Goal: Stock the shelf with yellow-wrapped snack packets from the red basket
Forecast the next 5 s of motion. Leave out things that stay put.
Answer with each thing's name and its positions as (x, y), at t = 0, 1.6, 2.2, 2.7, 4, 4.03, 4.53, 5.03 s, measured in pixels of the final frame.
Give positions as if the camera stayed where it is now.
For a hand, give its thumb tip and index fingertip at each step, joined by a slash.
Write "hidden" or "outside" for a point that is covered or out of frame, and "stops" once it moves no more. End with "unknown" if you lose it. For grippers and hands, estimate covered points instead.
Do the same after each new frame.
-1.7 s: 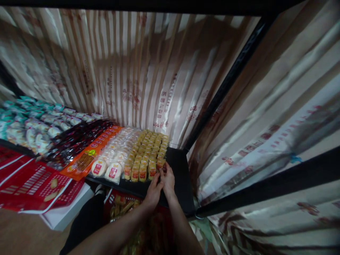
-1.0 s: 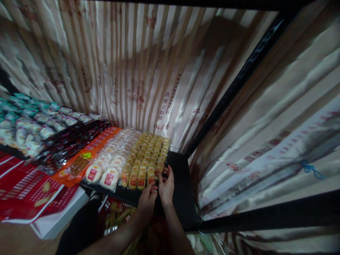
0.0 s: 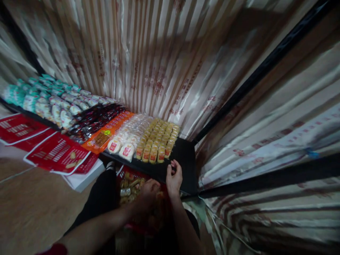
yellow-wrapped snack packet: hidden hidden (152, 193) (158, 191) (170, 156) stops
right hand: (170, 167)/(173, 162) (148, 203)/(147, 197) (155, 200)/(153, 194) (157, 198)/(158, 188) (171, 158)/(174, 155) (171, 158)/(174, 156) (169, 157)/(170, 158) (169, 157)/(170, 158)

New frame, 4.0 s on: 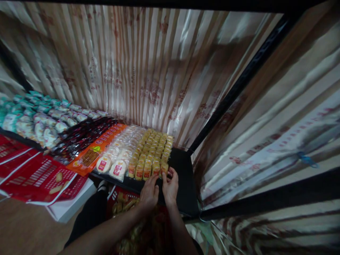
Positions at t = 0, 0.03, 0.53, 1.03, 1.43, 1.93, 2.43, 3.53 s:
left hand: (156, 187)/(159, 177) (156, 187)/(159, 177) (154, 188)/(157, 178) (154, 189)/(158, 178) (152, 197)/(158, 189) (126, 235)/(130, 233) (139, 229)/(143, 220) (141, 225)/(141, 219)
right hand: (166, 173)/(169, 169) (166, 173)/(169, 170) (164, 172)/(164, 172) (164, 171)/(165, 172) (165, 172)/(165, 173) (145, 220)/(143, 218) (144, 220)/(144, 213) (147, 221)/(143, 214)

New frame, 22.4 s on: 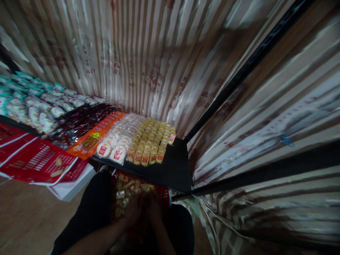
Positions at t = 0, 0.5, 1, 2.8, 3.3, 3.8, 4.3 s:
yellow-wrapped snack packet: hidden (145, 193) (166, 180) (173, 139) (173, 139) (171, 142) (171, 142)
left hand: (141, 200)/(144, 196) (136, 194)/(146, 189) (160, 181)/(172, 171) unknown
right hand: (149, 201)/(146, 198) (149, 200)/(148, 190) (166, 188)/(166, 180) (172, 143)/(171, 139) (169, 146)/(168, 141) (175, 160)/(175, 157) (151, 211)/(148, 208)

